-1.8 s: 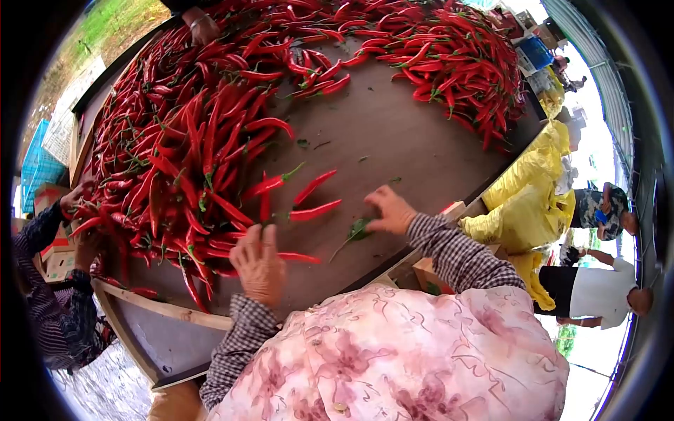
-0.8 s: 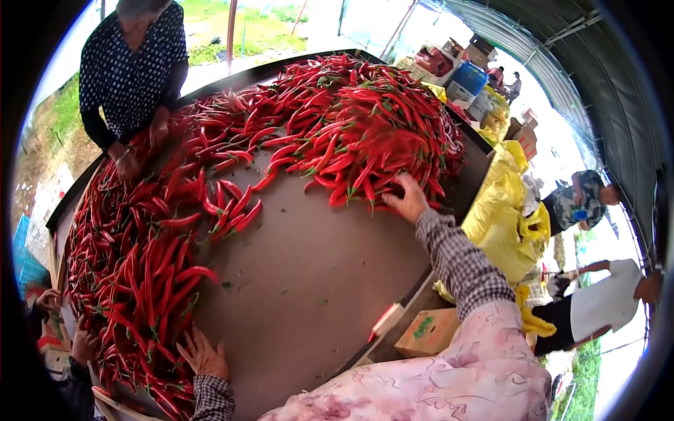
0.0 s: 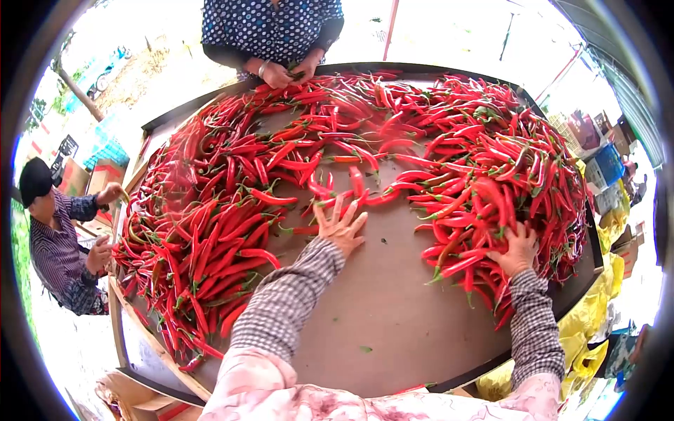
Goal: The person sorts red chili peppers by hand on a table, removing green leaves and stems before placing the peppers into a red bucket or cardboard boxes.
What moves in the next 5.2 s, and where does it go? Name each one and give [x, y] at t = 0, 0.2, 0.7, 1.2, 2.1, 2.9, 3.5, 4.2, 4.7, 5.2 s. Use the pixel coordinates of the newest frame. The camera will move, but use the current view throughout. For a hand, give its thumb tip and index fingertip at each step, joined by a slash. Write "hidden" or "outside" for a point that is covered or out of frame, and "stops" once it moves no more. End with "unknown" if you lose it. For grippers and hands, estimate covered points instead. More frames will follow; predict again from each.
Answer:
bunch of red chili peppers: [479, 232] [442, 239] [386, 237] [371, 259] [339, 290] [353, 299] [362, 285] stops
left hand: [363, 240]/[363, 215] [322, 214]/[318, 198] [268, 277]/[265, 255] [276, 283]/[268, 257] [276, 282]/[270, 257] [275, 281]/[269, 257] [271, 290]/[272, 260] [312, 307]/[307, 284] [324, 308]/[309, 281] [366, 319]/[375, 324]
right hand: [491, 255]/[504, 228] [435, 276]/[436, 258] [353, 275]/[348, 255] [385, 255]/[391, 235] [399, 209]/[403, 206] [392, 305]/[395, 302] [504, 237]/[516, 234] [511, 228]/[520, 217] [491, 247]/[492, 243] [410, 356]/[411, 340]

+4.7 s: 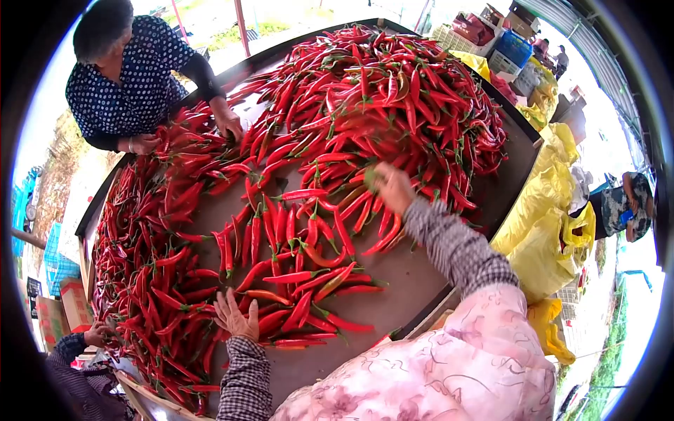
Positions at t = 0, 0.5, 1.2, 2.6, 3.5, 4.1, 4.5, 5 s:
bunch of red chili peppers: [295, 268] [288, 272] [288, 268] [288, 268] [268, 274] [302, 271] [314, 256] [319, 259]
left hand: [254, 306]/[229, 289] [288, 299]/[301, 299] [298, 317]/[283, 293] [256, 329]/[237, 311] stops
right hand: [369, 178]/[370, 174] [327, 317]/[319, 302] [362, 221]/[361, 194] [363, 159]/[374, 141] [252, 279]/[233, 247] [428, 171]/[447, 153] [345, 240]/[341, 217] [419, 218]/[423, 194]

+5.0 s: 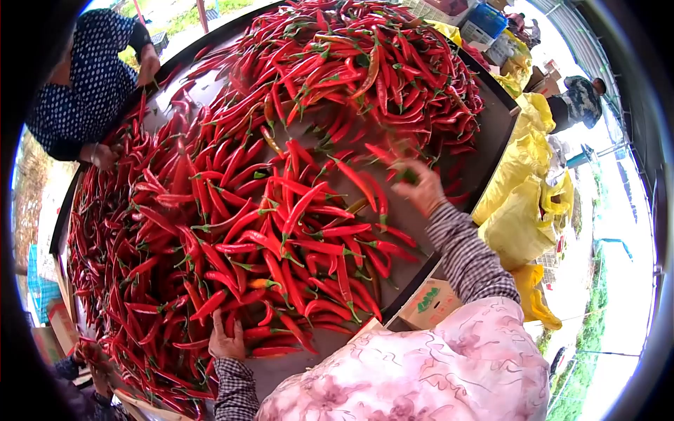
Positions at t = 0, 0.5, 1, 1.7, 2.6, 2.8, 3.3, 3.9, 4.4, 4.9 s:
orange-red chili pepper: [259, 284] [259, 284] [259, 284] [259, 284] [228, 339] [236, 395] hidden hidden hidden hidden
bunch of red chili peppers: [295, 242] [295, 242] [296, 248] [263, 256] [270, 261] [259, 274] stops
left hand: [236, 324]/[215, 309] [237, 324]/[216, 308] [309, 356]/[307, 341] [262, 342]/[255, 341] [188, 368]/[189, 362] outside/[200, 417] outside [229, 398]/[215, 390] [228, 329]/[213, 318] [196, 321]/[191, 320]
right hand: [397, 190]/[400, 164] [394, 178]/[395, 168] [357, 199]/[368, 171] [283, 238]/[299, 204] [303, 225]/[302, 202] [304, 215]/[306, 196] [306, 212]/[313, 189] [264, 247]/[283, 214] [248, 259]/[281, 218] [248, 260]/[281, 218]

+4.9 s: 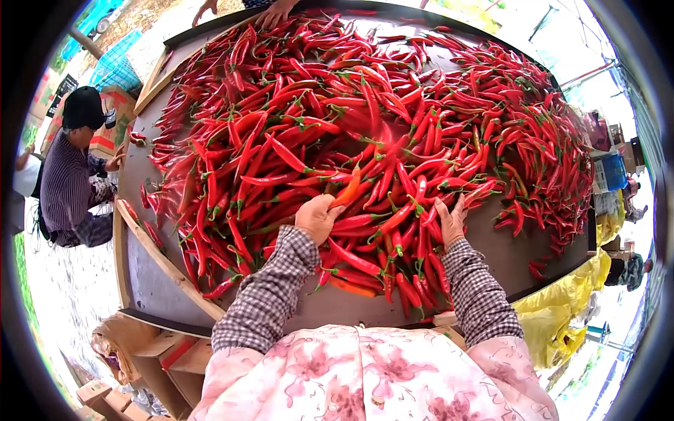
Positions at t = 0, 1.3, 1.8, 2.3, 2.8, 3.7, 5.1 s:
red chili pepper: hidden hidden hidden hidden [188, 264] [165, 327] hidden
left hand: [342, 209]/[333, 204] [229, 341]/[234, 340] [256, 326]/[244, 318] [196, 278]/[191, 276] [198, 274]/[199, 280] [176, 333]/[173, 328] [194, 324]/[182, 322]
right hand: [436, 201]/[463, 195] [439, 198]/[460, 193] [422, 191]/[443, 174] [395, 186]/[432, 163] stops

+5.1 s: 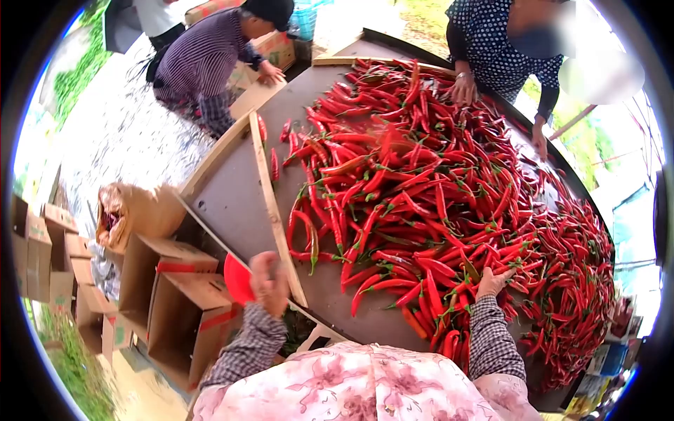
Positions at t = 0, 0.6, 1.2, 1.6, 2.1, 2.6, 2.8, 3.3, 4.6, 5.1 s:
left hand: [283, 265]/[274, 255] [415, 220]/[416, 187] [384, 184]/[398, 152] [384, 186]/[398, 156] [383, 204]/[391, 180] unknown

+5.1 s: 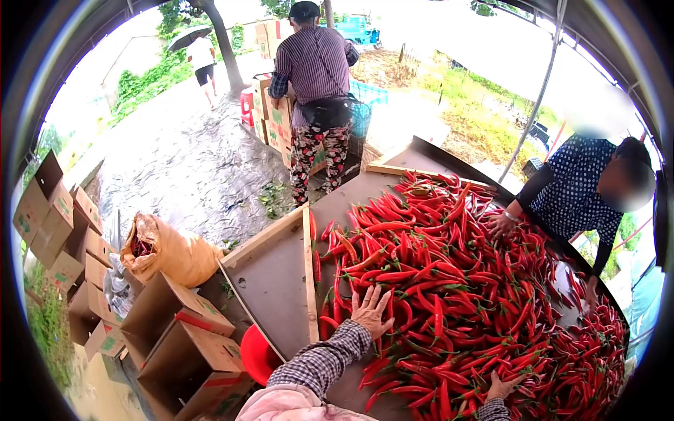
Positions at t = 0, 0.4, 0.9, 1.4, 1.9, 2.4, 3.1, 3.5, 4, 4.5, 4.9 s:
bunch of red chili peppers: [451, 363] [451, 363] [451, 363] [451, 363] [451, 363] [451, 363] [467, 356] [476, 352] [485, 328] [491, 331] [491, 331]

